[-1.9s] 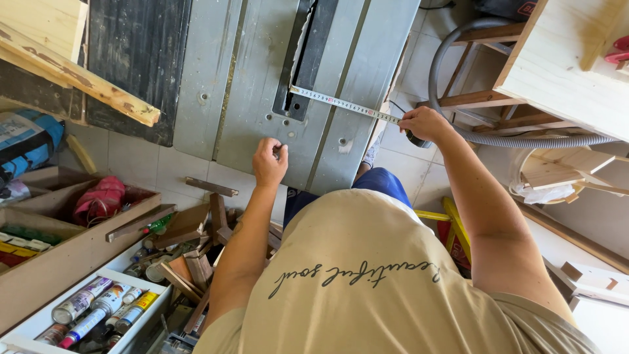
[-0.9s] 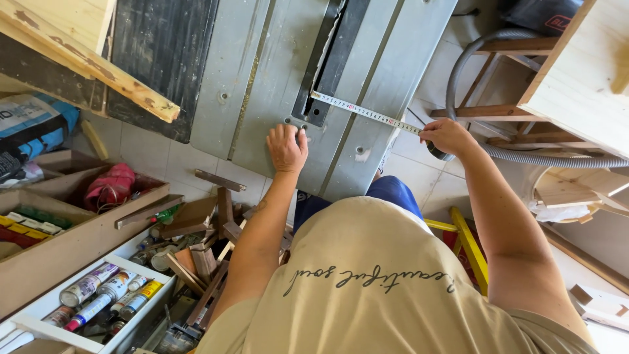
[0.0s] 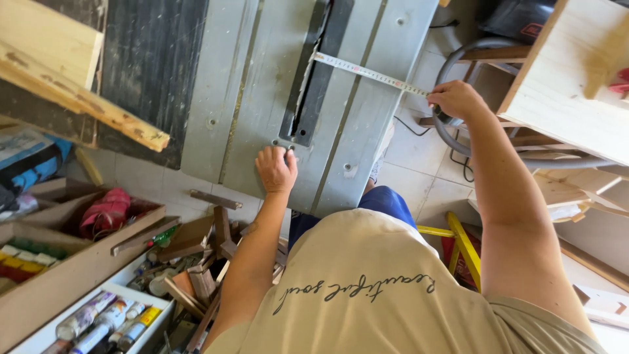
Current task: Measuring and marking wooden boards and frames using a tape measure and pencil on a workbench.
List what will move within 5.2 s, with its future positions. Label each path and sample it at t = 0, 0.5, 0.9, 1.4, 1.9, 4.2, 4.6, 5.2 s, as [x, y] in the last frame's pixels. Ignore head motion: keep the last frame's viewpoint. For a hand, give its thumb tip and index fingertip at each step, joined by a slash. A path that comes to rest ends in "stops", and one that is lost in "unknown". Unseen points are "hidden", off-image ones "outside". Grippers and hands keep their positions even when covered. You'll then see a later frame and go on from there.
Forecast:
yellow and black tape measure: [445, 114] [446, 112] [446, 111] [433, 139] [379, 181] [255, 152] stops
left hand: [290, 151]/[284, 157] [290, 150]/[284, 157] [290, 150]/[284, 156] [289, 150]/[283, 157] [298, 154]/[291, 158] [230, 92]/[214, 78] [235, 93]/[216, 77] [236, 95]/[218, 80]
right hand: [428, 97]/[427, 98] [431, 95]/[426, 99] [432, 94]/[427, 98] [418, 123]/[412, 129] [371, 158]/[365, 164] outside outside outside

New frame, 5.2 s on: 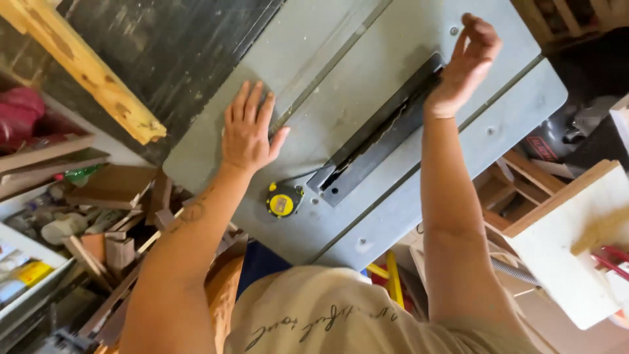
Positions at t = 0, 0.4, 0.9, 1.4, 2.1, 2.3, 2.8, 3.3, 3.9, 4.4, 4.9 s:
yellow and black tape measure: [283, 203] [283, 203] [283, 203] [283, 203] [314, 249] [340, 285] [402, 323] [473, 293] [508, 253] [509, 245] [508, 238]
left hand: [289, 126]/[272, 95] [290, 123]/[272, 92] [289, 122]/[272, 92] [288, 128]/[275, 102] [323, 257]/[318, 234] [343, 283]/[331, 256] [327, 261]/[313, 254] [321, 233]/[306, 222] [309, 230]/[301, 225] stops
right hand: [495, 55]/[486, 29] [490, 60]/[503, 37] [498, 49]/[487, 23] [411, 200]/[405, 196] [314, 295]/[334, 248] [319, 306]/[332, 258] [386, 298]/[386, 279] [457, 270]/[459, 264] [492, 229]/[491, 224] [494, 226]/[493, 220] [496, 220]/[492, 215]

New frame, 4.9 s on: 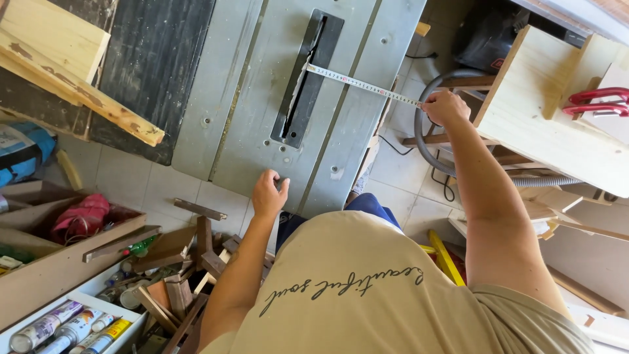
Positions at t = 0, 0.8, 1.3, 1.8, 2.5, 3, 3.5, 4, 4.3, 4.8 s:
yellow and black tape measure: [436, 116] [454, 130] [416, 169] [414, 163] [411, 171] [442, 147] [435, 121] [433, 118] [435, 117] [451, 117]
right hand: [423, 109]/[422, 109] [432, 122]/[434, 120] [402, 158]/[403, 157] [404, 154]/[403, 155] [398, 161]/[398, 162] [426, 135]/[425, 135] [424, 110]/[421, 111] [425, 107]/[422, 111] [425, 106]/[423, 109] [437, 106]/[438, 108]

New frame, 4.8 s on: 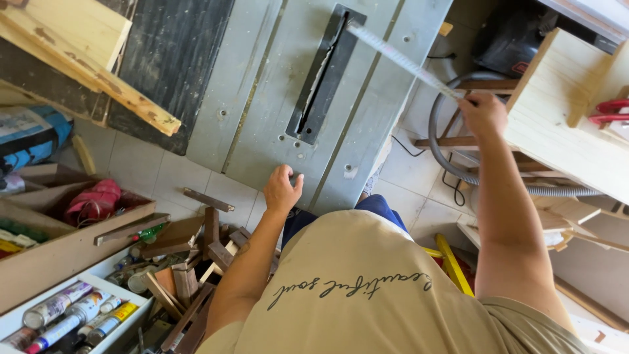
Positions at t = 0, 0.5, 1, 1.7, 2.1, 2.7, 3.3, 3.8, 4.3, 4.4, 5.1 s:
yellow and black tape measure: [474, 118] [434, 199] [427, 222] [422, 221] [421, 220] [322, 170] [284, 169] [291, 170] stops
left hand: [301, 176]/[290, 176] [261, 80]/[269, 72] [297, 73]/[305, 46] [304, 66]/[304, 37] [299, 62]/[298, 33] [319, 151]/[324, 144] [285, 141]/[281, 151] [281, 132]/[270, 131] [264, 65]/[275, 41] [272, 61]/[279, 36] [289, 59]/[301, 33]
right hand: [459, 106]/[460, 108] [431, 180]/[426, 182] [421, 199]/[417, 202] [418, 202]/[415, 204] [418, 202]/[414, 204] [321, 158]/[322, 157] [355, 69]/[354, 74] [370, 14]/[366, 15] outside outside outside

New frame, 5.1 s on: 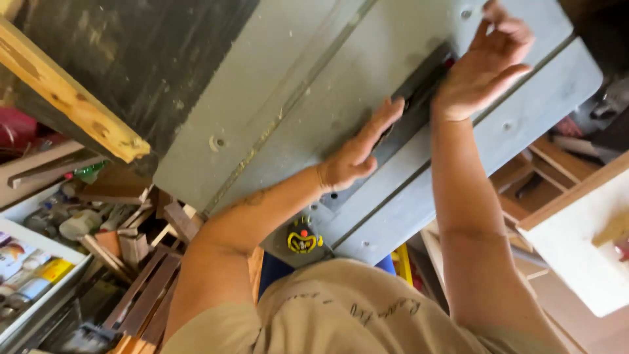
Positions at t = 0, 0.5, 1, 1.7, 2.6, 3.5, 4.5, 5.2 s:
yellow and black tape measure: [303, 239] [303, 239] [303, 239] [301, 244] [373, 319] [409, 330] [539, 286] [562, 237]
left hand: [368, 164]/[394, 111] [359, 164]/[383, 101] [335, 183]/[351, 116] [310, 264]/[298, 219] [370, 311]/[365, 299] [400, 336]/[392, 319] [325, 255]/[317, 240] [319, 244]/[315, 238]
right hand: [537, 87]/[510, 38] [560, 109]/[531, 61] [540, 84]/[535, 55] [371, 241]/[376, 236] [362, 336]/[353, 293] [393, 352]/[400, 317] [534, 263]/[520, 264] [564, 220]/[548, 223]

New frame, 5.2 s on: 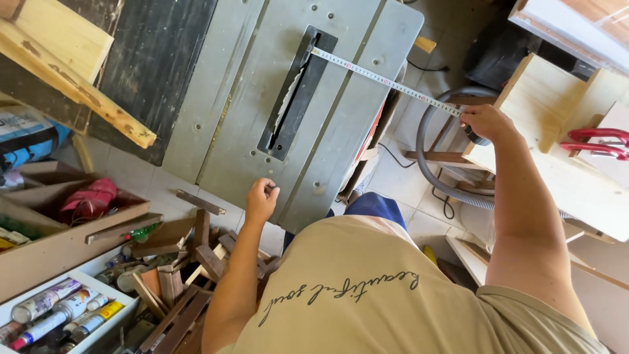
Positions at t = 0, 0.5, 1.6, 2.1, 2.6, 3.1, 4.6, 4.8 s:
yellow and black tape measure: [478, 135] [477, 135] [441, 206] [433, 210] [434, 214] [395, 251] [151, 272] [112, 278]
left hand: [276, 188]/[274, 186] [276, 188]/[273, 187] [279, 191]/[273, 189] [278, 193]/[274, 191] [279, 195]/[274, 192] [268, 222]/[265, 217] [138, 298]/[146, 283] [109, 289]/[122, 275]
right hand: [470, 119]/[464, 129] [466, 118]/[463, 129] [419, 190]/[421, 190] [416, 193]/[416, 195] [418, 199]/[417, 197] [383, 237]/[383, 238] [140, 262]/[144, 258] [102, 277]/[111, 255]

